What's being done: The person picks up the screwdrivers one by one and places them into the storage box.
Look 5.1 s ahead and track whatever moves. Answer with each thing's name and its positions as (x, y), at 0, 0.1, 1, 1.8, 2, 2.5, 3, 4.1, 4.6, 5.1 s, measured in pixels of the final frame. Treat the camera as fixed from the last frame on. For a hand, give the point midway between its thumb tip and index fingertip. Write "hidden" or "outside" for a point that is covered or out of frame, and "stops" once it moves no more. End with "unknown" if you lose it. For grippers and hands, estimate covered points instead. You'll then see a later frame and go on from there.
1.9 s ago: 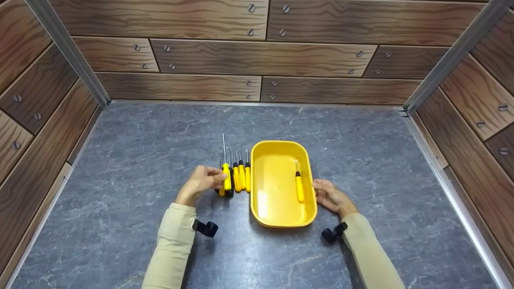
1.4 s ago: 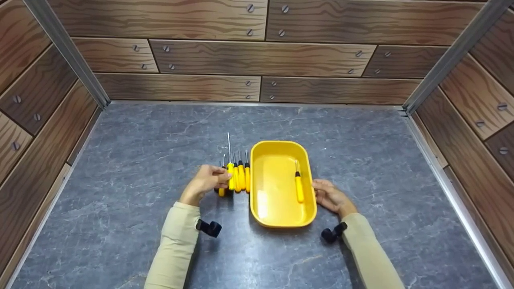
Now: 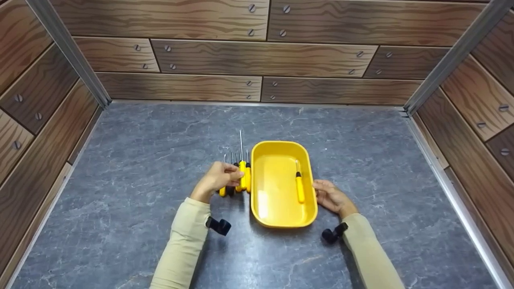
long yellow-handled screwdriver: (243, 167) (243, 167) (254, 167) (264, 169) (266, 169) (269, 170) (272, 170) (283, 176) (285, 177) (287, 180)
left hand: (251, 176) (251, 176) (262, 177) (273, 180) (274, 181) (277, 182) (281, 182) (289, 187) (291, 188) (293, 190)

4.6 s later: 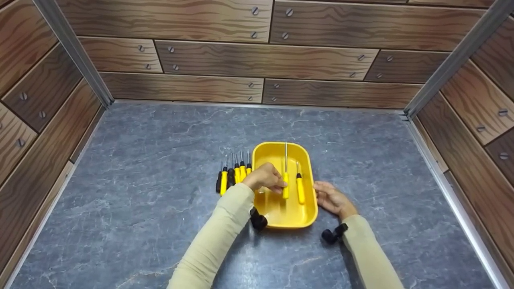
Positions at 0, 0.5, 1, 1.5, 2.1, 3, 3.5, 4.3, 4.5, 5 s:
long yellow-handled screwdriver: (286, 178) (288, 181) (289, 183) (291, 185) (294, 187) stops
left hand: (292, 189) (294, 191) (295, 192) (297, 193) (298, 195) (295, 193) (294, 190) (290, 181) (285, 180) (279, 178)

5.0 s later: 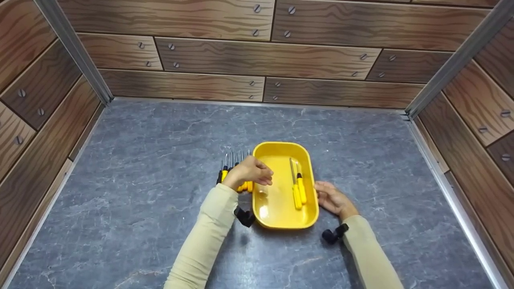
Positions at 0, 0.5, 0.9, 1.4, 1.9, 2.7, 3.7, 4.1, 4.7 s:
left hand: (280, 178) (273, 172) (265, 170) (249, 168) (239, 172) (227, 177) (227, 183) stops

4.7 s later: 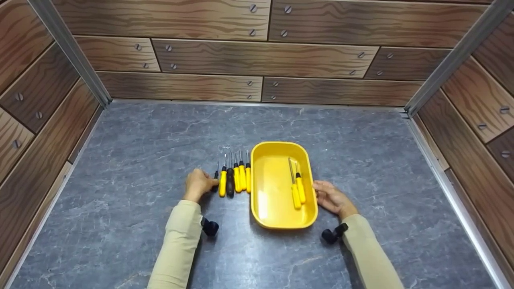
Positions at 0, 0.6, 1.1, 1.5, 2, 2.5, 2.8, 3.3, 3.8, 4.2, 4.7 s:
small black screwdriver: (216, 176) (214, 174) (214, 171) (215, 170) (217, 168) (221, 167) (223, 167) (228, 168) (234, 166) (241, 165) (246, 164)
left hand: (225, 186) (224, 185) (223, 182) (225, 180) (228, 179) (230, 177) (233, 177) (239, 177) (244, 176) (250, 175) (255, 174)

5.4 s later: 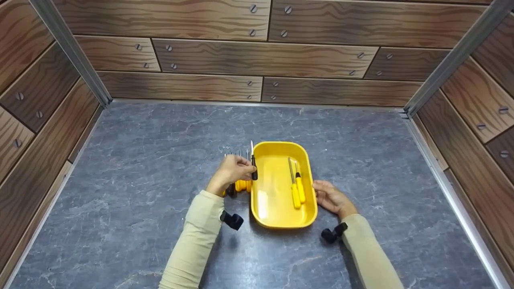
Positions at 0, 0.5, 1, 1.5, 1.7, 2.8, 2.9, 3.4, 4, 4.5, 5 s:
small black screwdriver: (254, 162) (258, 161) (262, 160) (268, 161) (271, 162) (283, 165) (284, 165) (287, 168) (287, 169) (287, 171) (290, 172)
left hand: (263, 172) (267, 171) (271, 171) (277, 172) (280, 173) (292, 175) (292, 176) (294, 177) stops

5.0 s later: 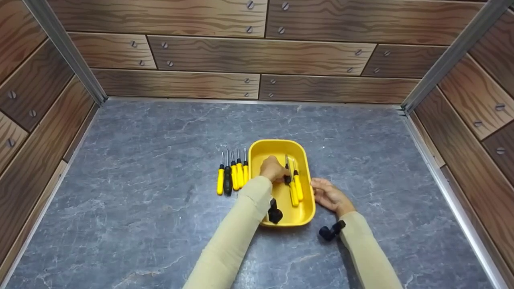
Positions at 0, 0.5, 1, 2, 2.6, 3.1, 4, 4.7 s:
left hand: (293, 176) (291, 176) (292, 175) (288, 171) (289, 173) (285, 173) (274, 170) (263, 167)

